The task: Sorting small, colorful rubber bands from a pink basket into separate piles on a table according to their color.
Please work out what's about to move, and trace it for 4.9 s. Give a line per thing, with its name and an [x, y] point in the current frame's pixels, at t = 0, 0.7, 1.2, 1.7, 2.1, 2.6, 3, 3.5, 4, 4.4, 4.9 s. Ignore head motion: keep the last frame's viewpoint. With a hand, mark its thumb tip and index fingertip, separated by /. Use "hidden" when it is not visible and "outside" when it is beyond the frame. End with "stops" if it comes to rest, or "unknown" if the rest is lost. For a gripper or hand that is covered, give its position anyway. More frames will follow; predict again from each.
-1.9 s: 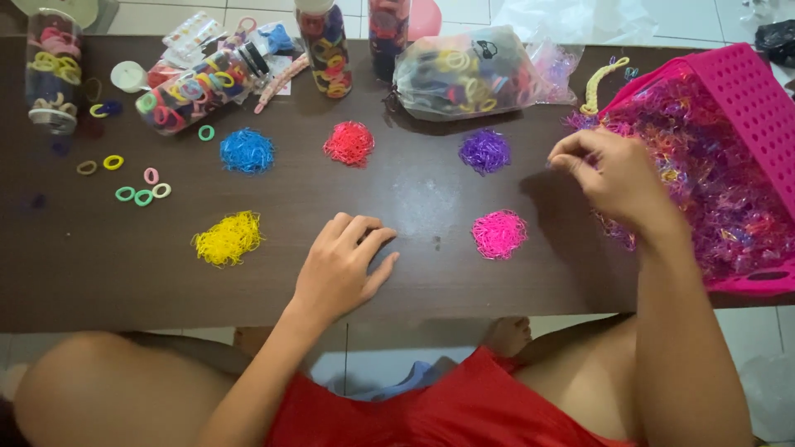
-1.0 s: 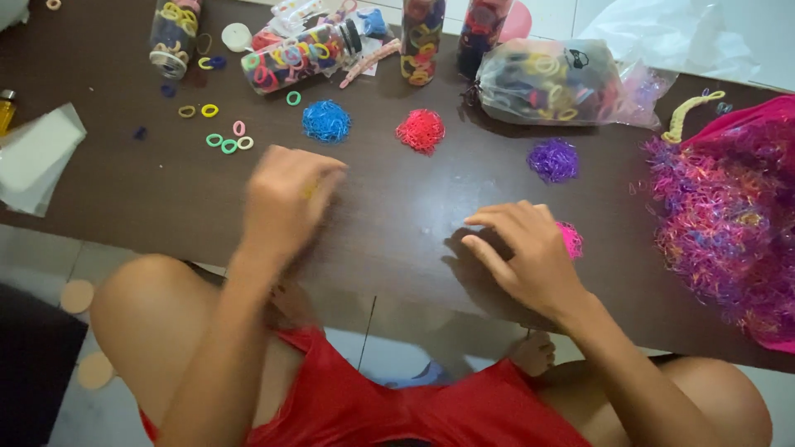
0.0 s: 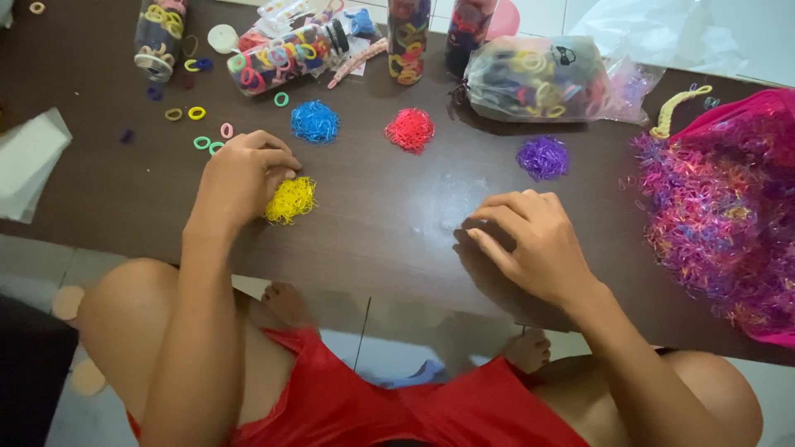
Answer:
small yellow rubber band: hidden hidden hidden hidden hidden hidden hidden [702, 186] [581, 218] [444, 255] [289, 159]
left hand: [288, 173]/[295, 172] [335, 163]/[338, 161] [440, 251]/[430, 242] [438, 254]/[437, 234] [437, 251]/[436, 237] [436, 254]/[437, 237] [435, 254]/[436, 239] [437, 254]/[438, 239] [452, 262]/[450, 248] [445, 257]/[445, 252] [277, 158]/[288, 155]
right hand: [470, 230]/[474, 221] [471, 233]/[471, 219] [444, 247]/[444, 251] [663, 185]/[653, 174] [709, 214]/[703, 205] [685, 222]/[693, 214] [704, 208]/[707, 196] [720, 196]/[716, 188] [498, 236]/[501, 231] [455, 261]/[449, 256] [440, 266]/[432, 249]

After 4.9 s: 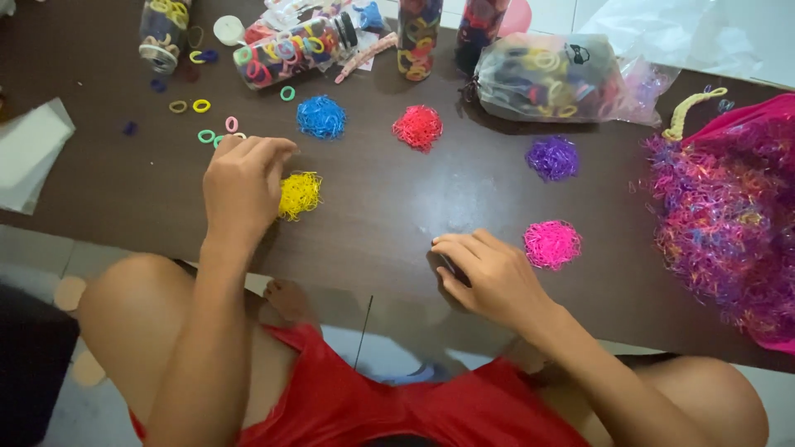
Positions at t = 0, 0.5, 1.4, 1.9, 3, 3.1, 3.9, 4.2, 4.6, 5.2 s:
small yellow rubber band: [296, 154] [321, 169] [321, 169] [321, 169] hidden hidden hidden hidden hidden hidden
left hand: [282, 153]/[293, 151] [277, 151]/[268, 137] [325, 185]/[322, 181] [326, 186]/[314, 168] [332, 183]/[321, 166] [351, 194]/[346, 179] [407, 238]/[385, 246] stops
right hand: [444, 267]/[437, 250] [443, 266]/[435, 255] [444, 265]/[436, 257] [447, 263]/[435, 256] [495, 226]/[494, 219] [560, 198]/[562, 178] [688, 220]/[680, 194] [684, 218]/[682, 196] [687, 213]/[685, 199] [676, 212]/[680, 205]

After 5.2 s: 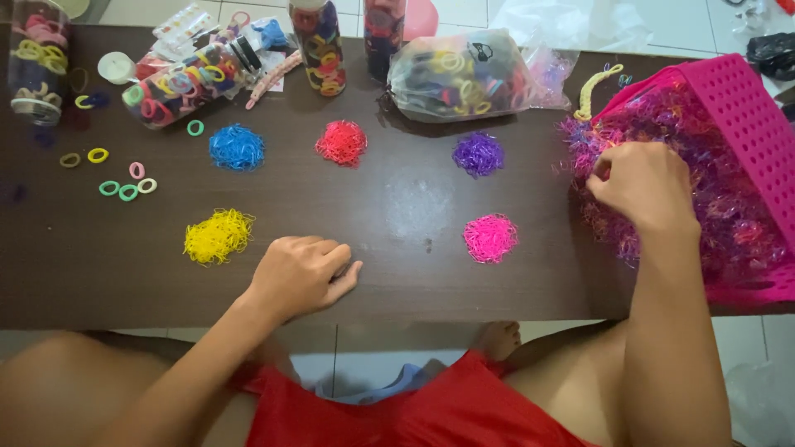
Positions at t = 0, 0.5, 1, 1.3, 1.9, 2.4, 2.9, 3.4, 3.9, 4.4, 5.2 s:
small blue rubber band: hidden [607, 148] [405, 242] [399, 246] [219, 130] hidden hidden hidden hidden hidden hidden
left hand: [350, 255]/[329, 269] [353, 258]/[331, 270] [407, 252]/[406, 232] [395, 246]/[396, 242] [207, 132]/[205, 128] [267, 146]/[257, 155] [354, 268]/[348, 273] [357, 268]/[349, 271] stops
right hand: [602, 183]/[604, 176] [618, 155]/[618, 150] [416, 248]/[411, 245] [410, 253]/[405, 250] [403, 278]/[392, 262] [403, 279]/[393, 263] [428, 254]/[421, 249] [612, 142]/[614, 134] [586, 164]/[588, 149] [566, 143]/[573, 128] [581, 154]/[587, 145]

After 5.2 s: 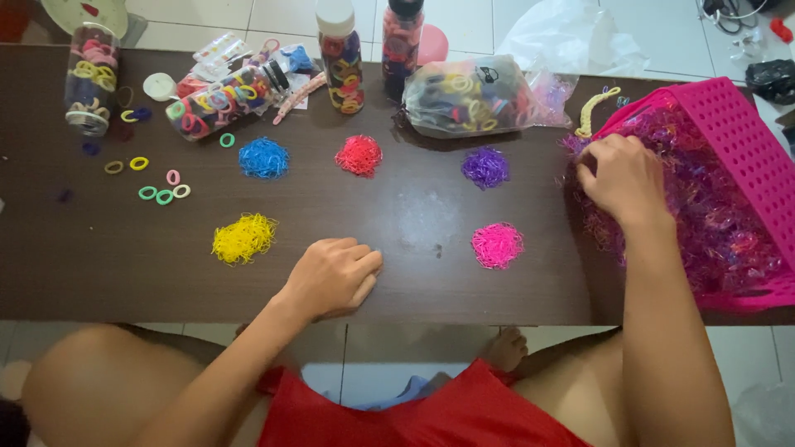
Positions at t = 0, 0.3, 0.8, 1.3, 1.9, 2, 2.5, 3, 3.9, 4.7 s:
small red rubber band: hidden hidden [570, 137] [431, 226] [376, 179] [367, 171] [343, 143] hidden hidden hidden
small purple rubber band: hidden hidden hidden hidden hidden hidden hidden hidden [543, 155] [481, 164]
left hand: [371, 269]/[368, 270] [371, 270]/[368, 271] [371, 272]/[369, 271] [407, 263]/[410, 241] [393, 218]/[391, 221] [364, 173]/[361, 176] [341, 146]/[343, 141] [417, 259]/[393, 258] [415, 269]/[391, 272] [414, 271]/[387, 273]
right hand: [584, 168]/[589, 159] [569, 156]/[575, 145] [575, 137]/[580, 132] [441, 226]/[430, 228] [435, 234]/[432, 224] [456, 219]/[454, 212] [468, 215]/[469, 207] [575, 159]/[570, 148] [551, 163]/[550, 152] [469, 194]/[496, 140]

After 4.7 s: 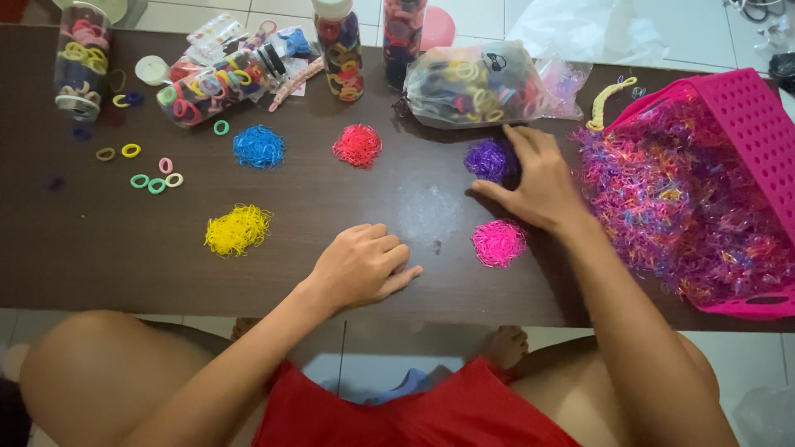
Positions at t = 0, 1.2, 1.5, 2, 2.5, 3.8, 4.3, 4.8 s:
left hand: [416, 265]/[389, 266] [413, 258]/[388, 262] [413, 258]/[388, 262] [413, 257]/[387, 261] [414, 257]/[389, 261] [416, 259]/[391, 262] [416, 258]/[391, 260] [386, 217]/[388, 227]
right hand: [475, 186]/[506, 130] [565, 174]/[568, 163] [560, 178]/[571, 167] [554, 174]/[546, 167] [577, 175]/[580, 161] [592, 183]/[605, 175] [616, 175]/[611, 166] [620, 167]/[616, 155]

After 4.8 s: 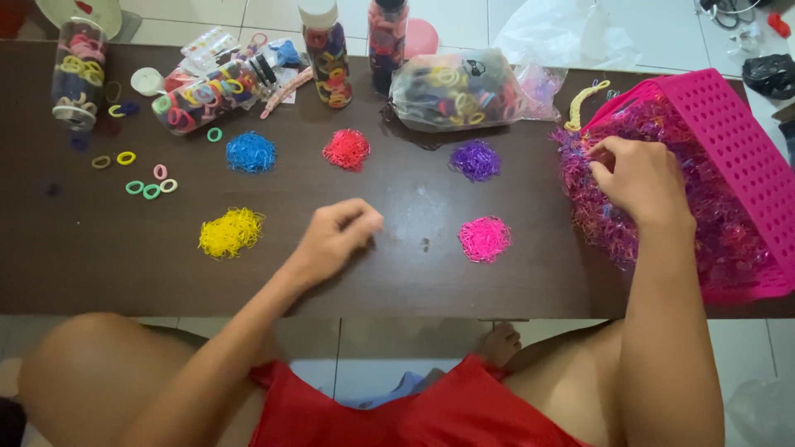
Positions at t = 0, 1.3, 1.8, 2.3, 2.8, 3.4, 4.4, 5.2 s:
small thin rubber band: hidden hidden hidden [561, 167] [412, 247] hidden hidden hidden
left hand: [376, 222]/[379, 231] [395, 272]/[380, 267] [395, 268]/[377, 266] [395, 269]/[377, 267] [423, 268]/[412, 249] [356, 224]/[345, 227] [360, 252]/[347, 228] [379, 261]/[373, 239]
right hand: [601, 170]/[598, 158] [593, 152]/[589, 146] [573, 166]/[572, 153] [567, 168]/[571, 155] [409, 245]/[404, 241] [416, 243]/[421, 228] [597, 159]/[591, 148] [610, 176]/[606, 171]

